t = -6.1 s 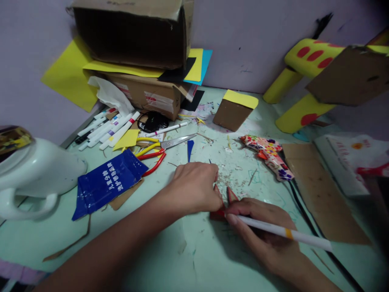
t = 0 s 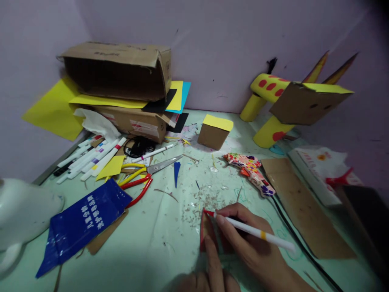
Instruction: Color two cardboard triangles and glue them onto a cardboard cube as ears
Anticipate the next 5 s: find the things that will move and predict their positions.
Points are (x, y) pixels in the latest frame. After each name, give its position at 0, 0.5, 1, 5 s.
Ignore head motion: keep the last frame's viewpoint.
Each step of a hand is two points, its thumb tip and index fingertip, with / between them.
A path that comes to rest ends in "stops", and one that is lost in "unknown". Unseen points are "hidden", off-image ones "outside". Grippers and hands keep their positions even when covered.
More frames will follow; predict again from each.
white marker with red tip: (250, 230) (254, 231) (279, 226) (242, 150)
right hand: (216, 217)/(215, 225) (217, 218)/(216, 227) (247, 210)/(243, 223) unknown

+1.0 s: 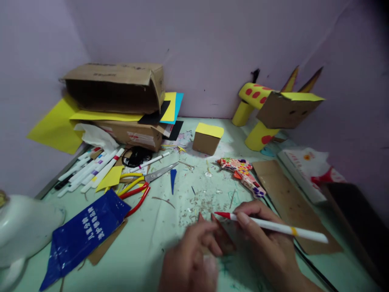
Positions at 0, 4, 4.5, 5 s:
white marker with red tip: (272, 226) (235, 155) stops
white marker with yellow tip: hidden (130, 149) (245, 225) (321, 198)
left hand: (205, 237)/(209, 212) (128, 171)/(137, 169) (215, 241)/(215, 242) (192, 202)/(182, 227)

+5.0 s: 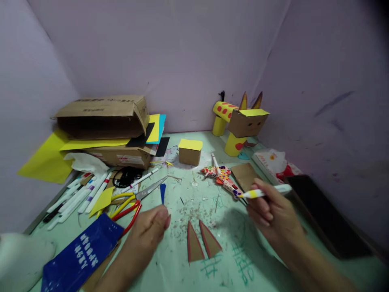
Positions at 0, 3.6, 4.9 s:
white marker with yellow tip: (265, 191) (224, 236) (223, 238)
right hand: (246, 185)/(251, 202) (206, 235)/(197, 229) (205, 238)/(198, 238)

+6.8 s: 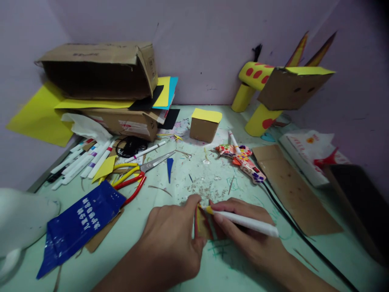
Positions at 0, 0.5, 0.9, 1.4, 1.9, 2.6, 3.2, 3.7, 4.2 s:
left hand: (198, 233)/(198, 202) (197, 233)/(198, 201) (199, 232)/(198, 201) (202, 233)/(198, 201) (202, 231)/(198, 201) (202, 231)/(198, 201) (196, 225)/(198, 198) (190, 202)/(192, 198) (196, 203)/(189, 197)
right hand: (217, 214)/(210, 213) (217, 218)/(210, 220) (218, 216)/(212, 222) (218, 214)/(212, 218) (218, 213)/(213, 218) (215, 215)/(209, 214) (215, 219)/(210, 224) stops

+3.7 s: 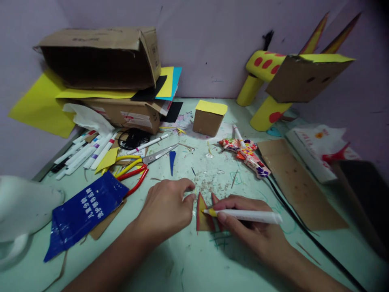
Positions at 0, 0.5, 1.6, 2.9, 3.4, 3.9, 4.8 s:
white marker with yellow tip: (244, 215) (246, 218) (246, 220) (245, 234) (248, 220) (246, 214) (248, 215)
right hand: (219, 212)/(212, 215) (218, 214)/(212, 215) (219, 218)/(212, 218) (218, 231)/(212, 235) (221, 216)/(215, 221) (221, 210)/(215, 213) (226, 214)/(223, 223)

